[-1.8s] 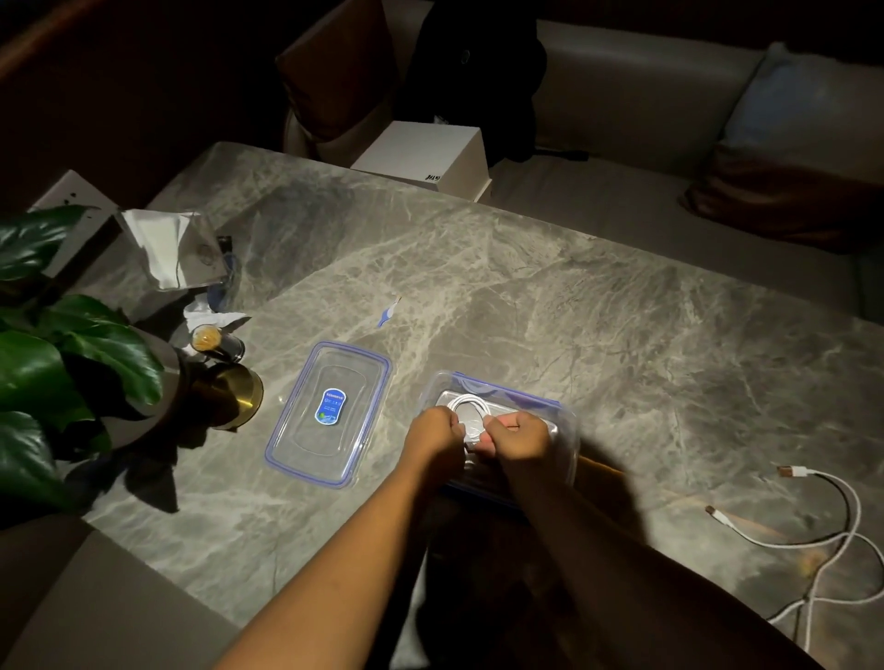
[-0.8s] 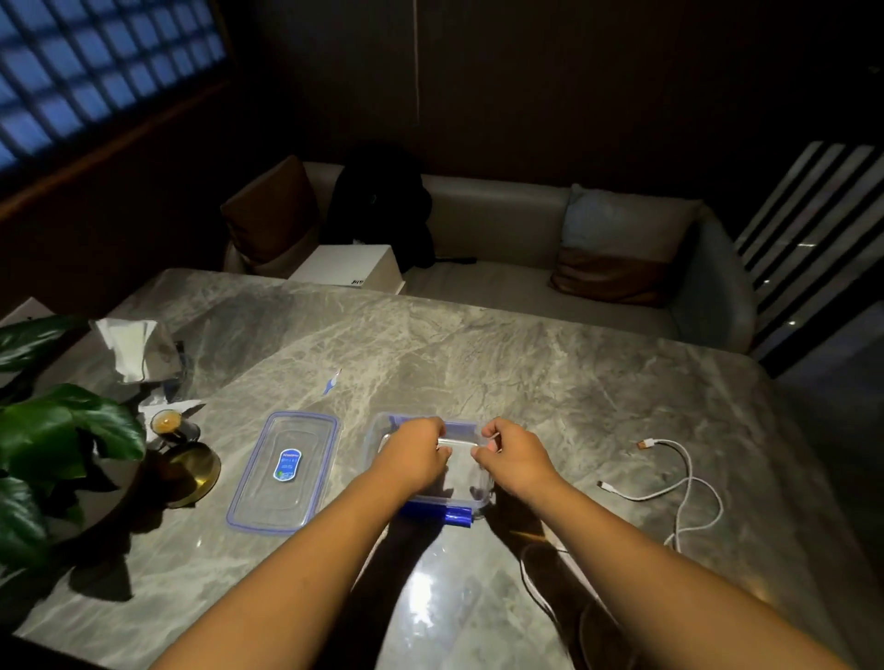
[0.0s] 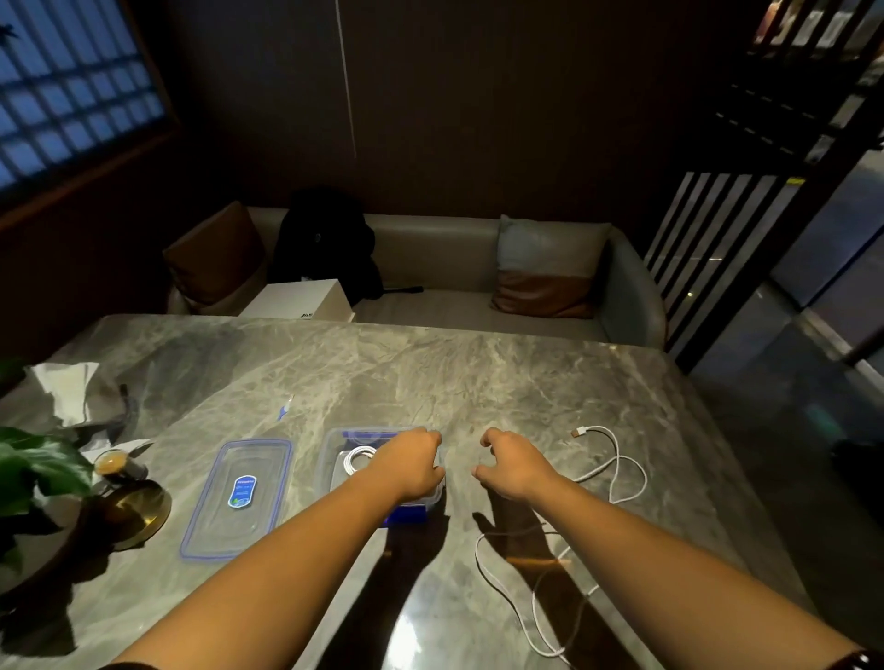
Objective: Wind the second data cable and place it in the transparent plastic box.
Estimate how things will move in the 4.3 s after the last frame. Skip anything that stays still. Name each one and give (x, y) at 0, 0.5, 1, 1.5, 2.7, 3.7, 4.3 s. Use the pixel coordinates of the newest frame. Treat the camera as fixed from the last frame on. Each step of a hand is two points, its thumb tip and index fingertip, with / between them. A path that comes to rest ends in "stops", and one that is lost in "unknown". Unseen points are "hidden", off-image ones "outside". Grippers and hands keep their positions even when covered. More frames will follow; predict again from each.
white USB data cable: (573, 544) (573, 544) (618, 511) (610, 502) (613, 499) (586, 464) (577, 361)
left hand: (443, 464)/(438, 440) (525, 479)/(518, 455) (577, 456)/(570, 446) (598, 428)/(590, 422) (577, 420)/(573, 422) (515, 424)/(545, 421) (507, 344)/(557, 317)
right hand: (471, 465)/(483, 438) (559, 487)/(568, 472) (628, 471)/(630, 465) (614, 437)/(623, 446) (592, 422)/(602, 429) (530, 371)/(550, 384) (532, 272)/(549, 285)

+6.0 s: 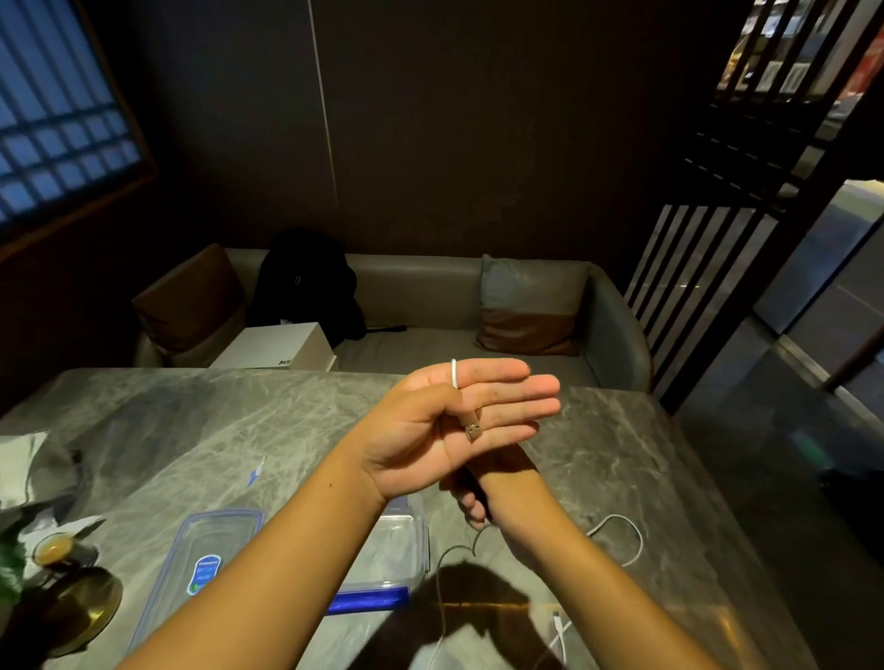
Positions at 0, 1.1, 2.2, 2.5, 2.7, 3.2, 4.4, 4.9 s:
white USB data cable: (463, 421) (485, 475) (497, 464) (464, 429) (461, 436) (477, 440) (513, 454) (509, 445)
left hand: (484, 410)/(537, 376) (497, 465)/(535, 447) (523, 448)/(574, 438) (481, 407)/(526, 386) (475, 413)/(512, 395) (496, 426)/(528, 407) (542, 452)/(585, 444) (537, 439)/(587, 425)
right hand: (456, 460)/(445, 485) (509, 438)/(541, 465) unknown

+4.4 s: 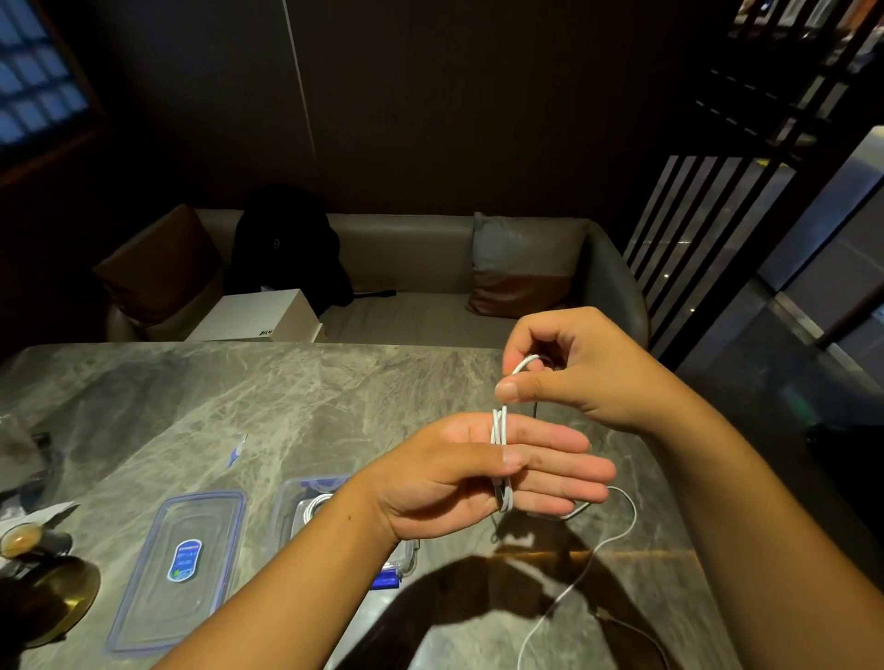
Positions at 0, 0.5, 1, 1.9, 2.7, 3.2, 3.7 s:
white USB data cable: (501, 456) (497, 446) (460, 416) (477, 448) (491, 470) (476, 473) (452, 439)
left hand: (535, 453)/(585, 442) (530, 441)/(588, 422) (480, 394)/(526, 365) (490, 439)/(536, 421) (520, 464)/(569, 454) (510, 460)/(569, 450) (470, 410)/(517, 388)

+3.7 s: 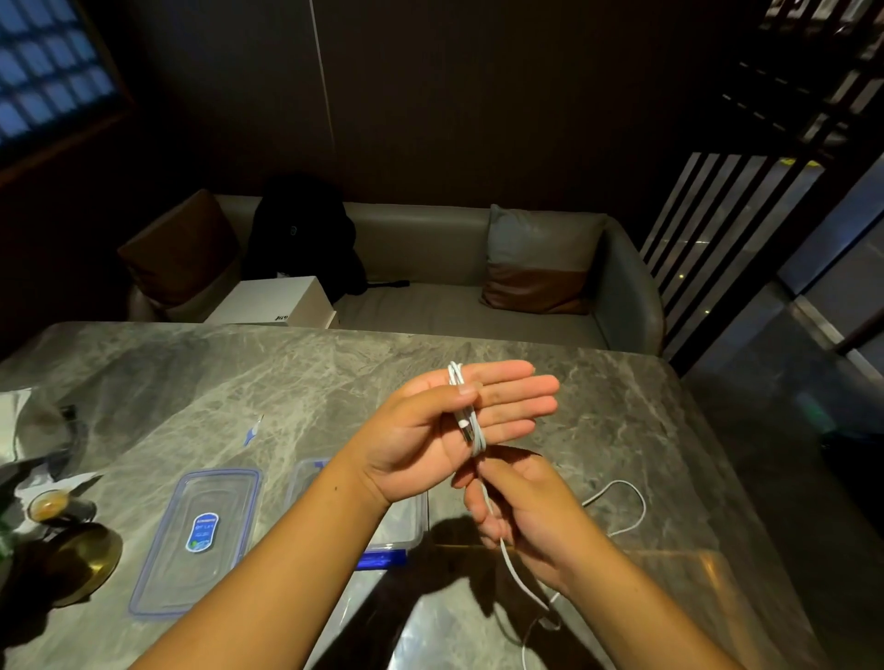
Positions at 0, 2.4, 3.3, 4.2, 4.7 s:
white USB data cable: (470, 420) (483, 427) (496, 450) (519, 498) (515, 493)
left hand: (489, 391)/(535, 371) (513, 410)/(563, 392) (516, 428)/(552, 417) (553, 448)/(612, 478) (543, 450)/(589, 471)
right hand: (472, 462)/(456, 486) (490, 477)/(491, 497) (519, 472)/(509, 480) (520, 489)/(491, 438) (518, 479)/(494, 441)

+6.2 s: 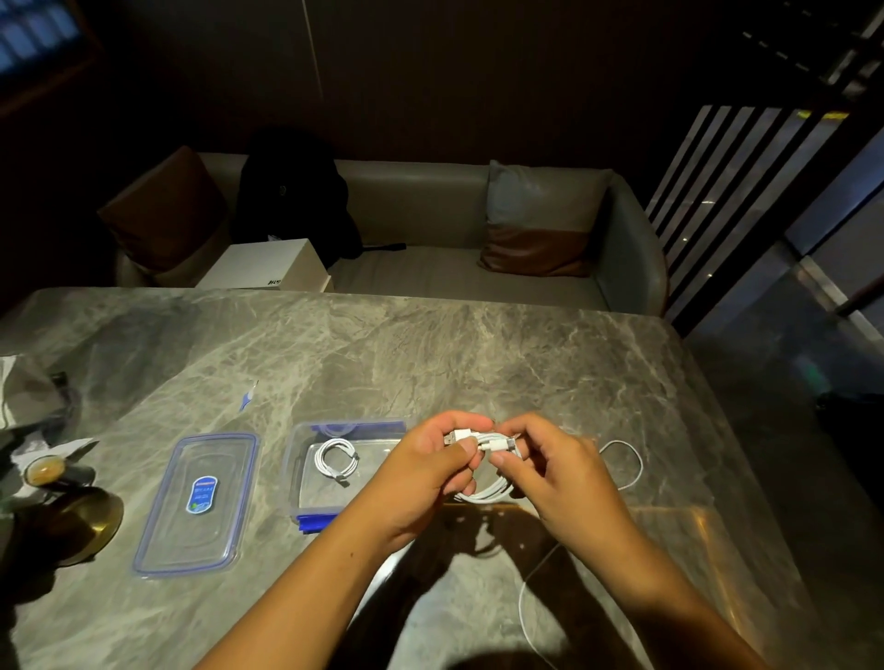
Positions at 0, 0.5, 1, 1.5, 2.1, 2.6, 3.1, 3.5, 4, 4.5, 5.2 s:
white USB data cable: (483, 464) (483, 461) (483, 467) (473, 460) (476, 468) (471, 466) (467, 466) (467, 465) (468, 469) (468, 474) (480, 459)
left hand: (475, 442)/(491, 429) (471, 440)/(476, 423) (478, 453)/(484, 431) (475, 449)/(482, 413) (473, 450)/(486, 429) (468, 449)/(474, 430) (466, 448)/(469, 432) (462, 451)/(472, 434) (468, 451)/(469, 434) (466, 454)/(470, 451) (436, 429)/(462, 442)
right hand: (490, 453)/(492, 438) (498, 435)/(486, 434) (507, 419)/(500, 443) (504, 424)/(494, 424) (519, 435)/(522, 410) (483, 452)/(479, 413) (477, 460)/(472, 443) (479, 463)/(461, 449) (483, 457)/(480, 461) (470, 491)/(465, 477) (496, 444)/(496, 409)

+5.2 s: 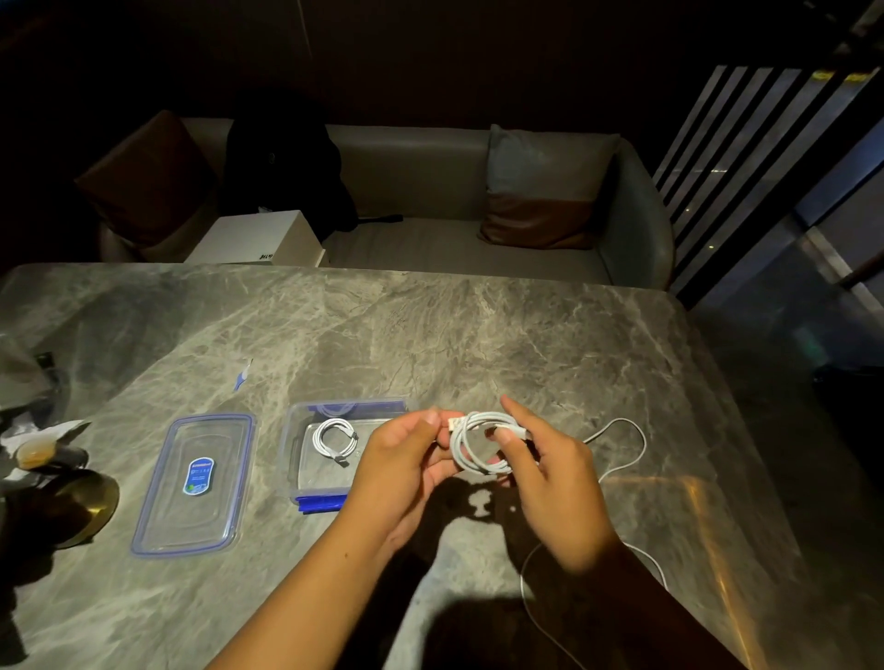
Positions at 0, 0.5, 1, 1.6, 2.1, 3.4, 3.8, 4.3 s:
white USB data cable: (485, 443) (487, 453) (484, 451) (479, 455) (485, 454) (361, 439) stops
left hand: (438, 413)/(465, 427) (459, 431)/(484, 430) (444, 427)/(469, 431) (436, 417)/(447, 429) (473, 431)/(468, 429) (343, 440)/(341, 429) (332, 433)/(328, 432) (339, 440)/(330, 444)
right hand: (502, 428)/(501, 391) (504, 437)/(498, 402) (506, 437)/(502, 402) (501, 439)/(491, 410) (505, 432)/(493, 407) (375, 433)/(374, 429) (361, 438)/(372, 434) (362, 436)/(368, 438)

